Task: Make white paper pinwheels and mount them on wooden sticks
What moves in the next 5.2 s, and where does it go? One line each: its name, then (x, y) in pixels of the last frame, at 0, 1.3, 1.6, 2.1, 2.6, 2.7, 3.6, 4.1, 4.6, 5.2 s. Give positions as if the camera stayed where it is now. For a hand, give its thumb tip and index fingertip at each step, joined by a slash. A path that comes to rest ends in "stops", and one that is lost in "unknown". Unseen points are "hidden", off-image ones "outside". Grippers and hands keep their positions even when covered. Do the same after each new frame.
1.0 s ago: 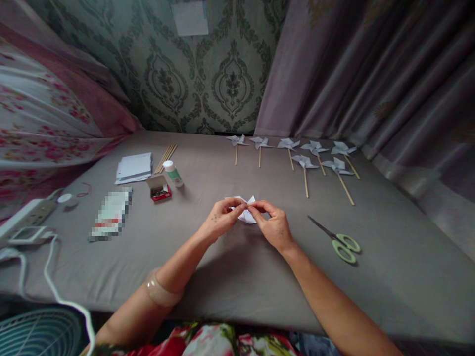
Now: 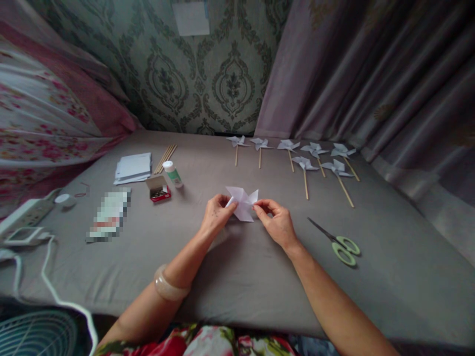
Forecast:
small metal thumbtack: (253, 205) (239, 203) (240, 204) (240, 206) (240, 206) (240, 206) hidden hidden hidden hidden
left hand: (239, 202)/(234, 204) (237, 202)/(236, 200) (237, 203)/(235, 199) (237, 203)/(238, 200) (238, 203)/(239, 201) (238, 203)/(239, 201) (243, 211)/(243, 203) (243, 210)/(244, 205) (244, 213)/(246, 209) (247, 210)/(244, 208)
right hand: (254, 206)/(254, 206) (243, 204)/(242, 204) (243, 205)/(242, 205) (242, 206)/(242, 206) (243, 206)/(242, 206) (243, 205)/(242, 206) (245, 204)/(244, 205) (245, 204)/(252, 193) (244, 208)/(244, 208) (243, 209)/(242, 208)

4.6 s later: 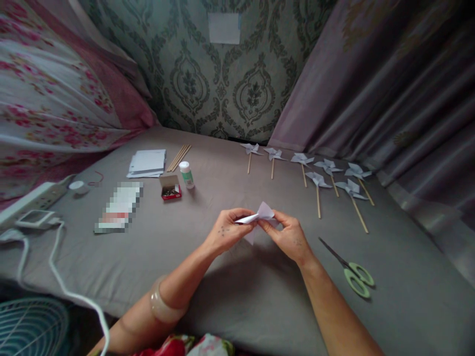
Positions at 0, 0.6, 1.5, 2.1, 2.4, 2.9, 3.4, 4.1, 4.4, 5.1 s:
left hand: (259, 225)/(260, 220) (262, 222)/(256, 219) (260, 224)/(255, 223) (259, 224)/(253, 223) (258, 223)/(254, 223) (257, 224)/(253, 222) (256, 223)/(251, 221) (198, 162)/(203, 170) (169, 153)/(170, 155) (179, 160)/(176, 156)

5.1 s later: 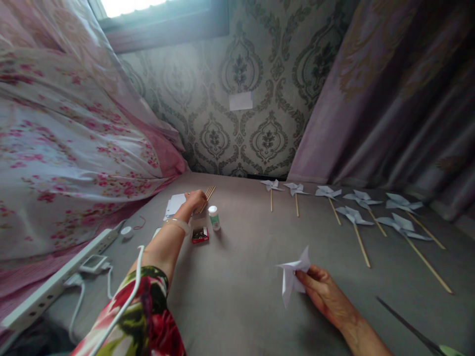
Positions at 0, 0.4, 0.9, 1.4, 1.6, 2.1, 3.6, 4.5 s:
white paper pinwheel: (294, 273) (293, 272) (294, 274) (300, 269) (318, 253) (309, 229) (319, 242) (318, 241)
wooden stick: hidden hidden (201, 153) (256, 217) (278, 252) (300, 277) (301, 263) (302, 263)
left hand: (208, 201)/(205, 197) (208, 204)/(206, 200) (200, 170)/(198, 170) (269, 235)/(261, 226) (289, 270)/(280, 256) (313, 287)/(304, 278) (305, 273)/(310, 284) (304, 274)/(315, 282)
right hand: (296, 274)/(292, 269) (295, 275)/(289, 268) (297, 277)/(291, 270) (306, 271)/(300, 262) (322, 254)/(317, 246) (306, 230)/(306, 227) (312, 233)/(312, 243) (315, 237)/(313, 238)

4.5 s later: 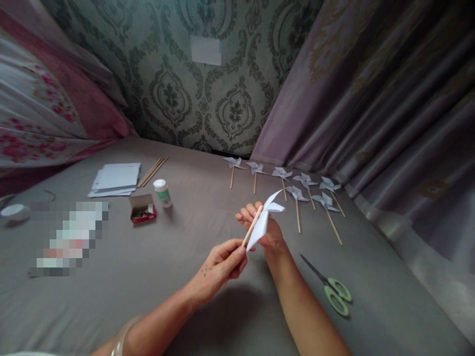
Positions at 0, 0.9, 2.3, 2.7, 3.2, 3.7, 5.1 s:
white paper pinwheel: (263, 217) (240, 206) (238, 230) (238, 231) (236, 230) (241, 228) (252, 218)
wooden stick: (247, 237) (230, 251) (229, 278) (225, 281) (224, 280) (227, 278) (239, 262)
left hand: (247, 247)/(255, 253) (243, 239)/(241, 242) (242, 231)/(238, 235) (240, 233)/(238, 237) (242, 232)/(236, 239) (245, 248)/(235, 255) (250, 250)/(247, 250)
right hand: (261, 213)/(260, 214) (242, 205)/(240, 204) (238, 228)/(238, 227) (235, 228)/(235, 229) (234, 228)/(234, 232) (243, 224)/(241, 227) (249, 224)/(246, 225)

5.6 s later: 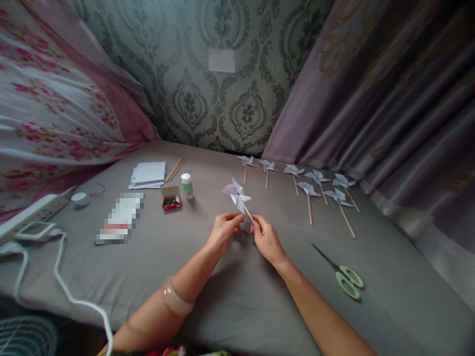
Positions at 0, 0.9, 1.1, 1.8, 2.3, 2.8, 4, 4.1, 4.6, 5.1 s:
white paper pinwheel: (237, 195) (238, 202) (238, 202) (238, 201) (242, 194) (240, 197) (251, 196) (250, 196) (253, 196) (255, 196)
wooden stick: (249, 216) (250, 216) (250, 216) (250, 217) (252, 220) (245, 234) (244, 218) (242, 218) (245, 210) (246, 210)
left hand: (246, 214)/(243, 218) (243, 227)/(252, 219) (243, 227)/(253, 216) (244, 225)/(251, 221) (237, 209)/(238, 209) (246, 213)/(245, 212) (248, 215)/(246, 221) (248, 215)/(245, 220) (249, 214)/(248, 216) (248, 216)/(248, 217)
right hand: (252, 220)/(247, 219) (256, 223)/(248, 216) (256, 223)/(248, 217) (257, 223)/(248, 219) (252, 223)/(248, 217) (244, 232)/(242, 224) (251, 201)/(253, 204) (252, 201)/(252, 203) (253, 201)/(256, 204) (253, 201)/(263, 208)

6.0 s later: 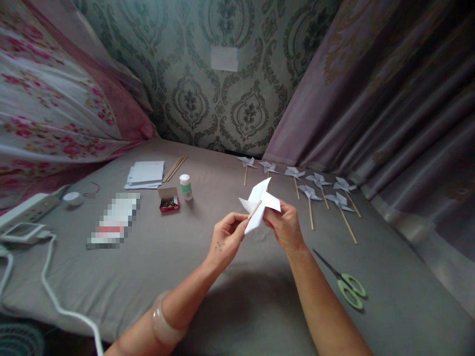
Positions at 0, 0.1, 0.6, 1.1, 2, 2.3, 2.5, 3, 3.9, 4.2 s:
white paper pinwheel: (259, 203) (260, 204) (261, 205) (260, 207) (250, 210) (252, 218) (253, 222) (252, 226) stops
wooden stick: (249, 217) (251, 219) (250, 219) (249, 218) (238, 253) (239, 258) (230, 261) (232, 246) hidden hidden
small metal thumbtack: hidden hidden hidden hidden (250, 208) (253, 217) (253, 222) (252, 225) hidden hidden
left hand: (255, 221)/(253, 222) (256, 222)/(254, 223) (251, 225)/(252, 225) (246, 227)/(251, 226) (249, 225)/(250, 224) (252, 232)/(252, 233) (251, 231)/(249, 239) (241, 224)/(238, 223) (244, 233)/(245, 223) (244, 232)/(246, 225)
right hand: (259, 208)/(263, 210) (260, 209)/(263, 209) (259, 209)/(269, 215) (257, 209)/(267, 217) (263, 208)/(266, 210) (257, 221)/(261, 221) (256, 226)/(261, 226) (266, 220)/(261, 218) (247, 234)/(251, 218) (247, 234)/(251, 220)

